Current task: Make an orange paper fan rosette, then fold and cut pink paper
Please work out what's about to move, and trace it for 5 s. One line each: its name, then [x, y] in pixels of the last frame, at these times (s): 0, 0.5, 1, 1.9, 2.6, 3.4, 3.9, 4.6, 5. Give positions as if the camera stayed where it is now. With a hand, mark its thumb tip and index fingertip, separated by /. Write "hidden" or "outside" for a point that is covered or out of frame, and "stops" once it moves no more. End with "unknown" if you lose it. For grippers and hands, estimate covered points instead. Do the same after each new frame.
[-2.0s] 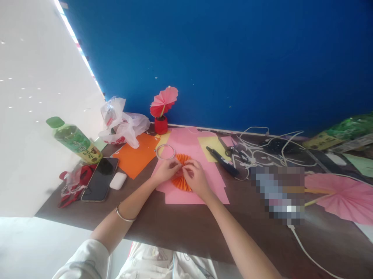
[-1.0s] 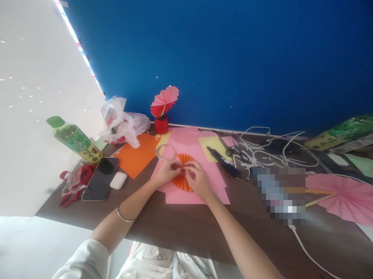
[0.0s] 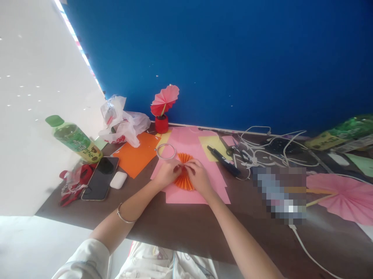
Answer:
right hand: [188, 166]/[182, 166] [187, 166]/[182, 167] [186, 168]/[182, 165] [189, 167]/[187, 170] [188, 168]/[184, 166] [188, 167]/[188, 170] [192, 168]/[192, 171] [196, 168]/[197, 172] [198, 167]/[199, 172]

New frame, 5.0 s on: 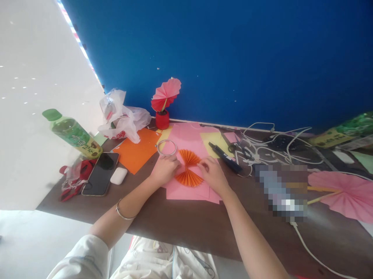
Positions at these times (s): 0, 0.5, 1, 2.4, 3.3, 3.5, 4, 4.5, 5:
orange pleated paper fan: [188, 168] [189, 169] [189, 168] [187, 167] [182, 164] stops
black-handled scissors: [237, 151] [237, 151] [237, 151] [239, 151] [249, 144] [232, 155] [193, 170] [190, 166] [191, 166]
left hand: [175, 166]/[178, 167] [174, 166]/[177, 167] [175, 167]/[176, 170] [186, 162]/[184, 155] [178, 154]/[176, 149] [178, 155]/[176, 150] [178, 155]/[177, 152] stops
right hand: [199, 164]/[200, 168] [202, 164]/[203, 168] [202, 164]/[204, 168] [240, 153]/[238, 150] [244, 139]/[243, 145] [225, 156]/[227, 160] [199, 175]/[207, 177] [195, 172]/[203, 174] [195, 171]/[204, 175]

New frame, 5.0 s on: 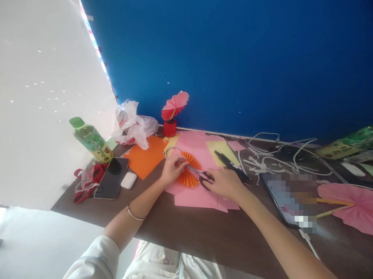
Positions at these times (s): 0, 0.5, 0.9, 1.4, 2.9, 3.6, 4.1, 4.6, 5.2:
black-handled scissors: [199, 174] [197, 173] [198, 173] [250, 166] [254, 168] stops
left hand: [187, 162]/[186, 161] [186, 162]/[185, 161] [185, 161]/[184, 161] [176, 162]/[177, 159] [193, 188]/[194, 172] [176, 152]/[186, 158] [189, 165]/[186, 162] unknown
right hand: [203, 179]/[212, 183] [200, 178]/[208, 181] [203, 177]/[209, 181] [246, 165]/[253, 172] [198, 174]/[193, 175] [203, 171]/[202, 167] [203, 169]/[203, 169] [210, 170]/[207, 169] [210, 171]/[208, 171]

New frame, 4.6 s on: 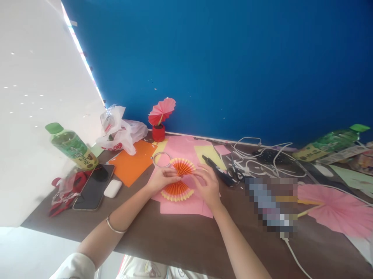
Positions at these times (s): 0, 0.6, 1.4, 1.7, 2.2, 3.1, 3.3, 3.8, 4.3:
orange pleated paper fan: [180, 178] [180, 177] [176, 171] [176, 169] [175, 169] [175, 188] [175, 187] [174, 176] [183, 189]
right hand: [194, 175]/[191, 174] [195, 175]/[192, 176] [191, 177]/[188, 178] [190, 178]/[187, 176] [191, 177]/[187, 175] [193, 174]/[195, 174] [196, 173]/[196, 172] [193, 176]/[189, 174] [188, 179]/[182, 173]

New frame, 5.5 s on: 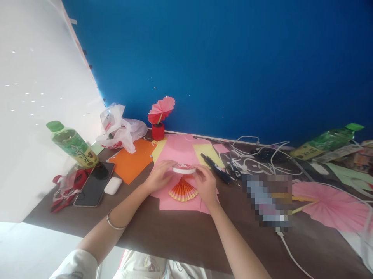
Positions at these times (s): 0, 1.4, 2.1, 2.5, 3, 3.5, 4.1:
thin white tape roll: [184, 169] [173, 166] [175, 170] [175, 171] [175, 171] [173, 164] [159, 159]
strip of white tape: hidden [193, 165] hidden hidden hidden [203, 165] [211, 167]
left hand: [173, 173]/[178, 164] [177, 177]/[181, 176] [179, 180]/[182, 181] [180, 180]/[181, 184] [181, 179]/[175, 185] [173, 175]/[176, 175] [169, 168]/[168, 167]
right hand: [195, 171]/[192, 167] [201, 169]/[197, 166] [186, 179]/[180, 174] [186, 180]/[179, 175] [184, 180]/[179, 175] [200, 167]/[199, 166] [216, 168]/[215, 170]

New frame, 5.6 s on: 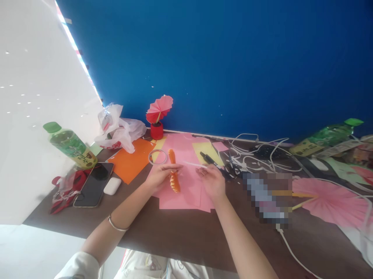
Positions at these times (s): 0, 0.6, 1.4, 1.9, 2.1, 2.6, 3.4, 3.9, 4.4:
orange pleated paper fan: [174, 171] [175, 173] [176, 178] [177, 179] [176, 176] [175, 179] stops
strip of white tape: [194, 164] [175, 167] [181, 181] [187, 182] [193, 177] [191, 171] [186, 172] stops
left hand: [178, 171]/[180, 167] [179, 169]/[181, 171] [183, 186]/[186, 173] [183, 189]/[187, 175] [182, 180]/[185, 172] [183, 183]/[182, 168] [185, 188]/[186, 173] [185, 185]/[187, 172] [184, 183]/[184, 169]
right hand: [207, 168]/[209, 170] [189, 175]/[186, 175] [184, 180]/[181, 184] [183, 186]/[185, 185] [190, 177]/[193, 178] [190, 173]/[192, 172] [183, 177]/[184, 175] [183, 178]/[183, 175] [183, 179]/[185, 178]

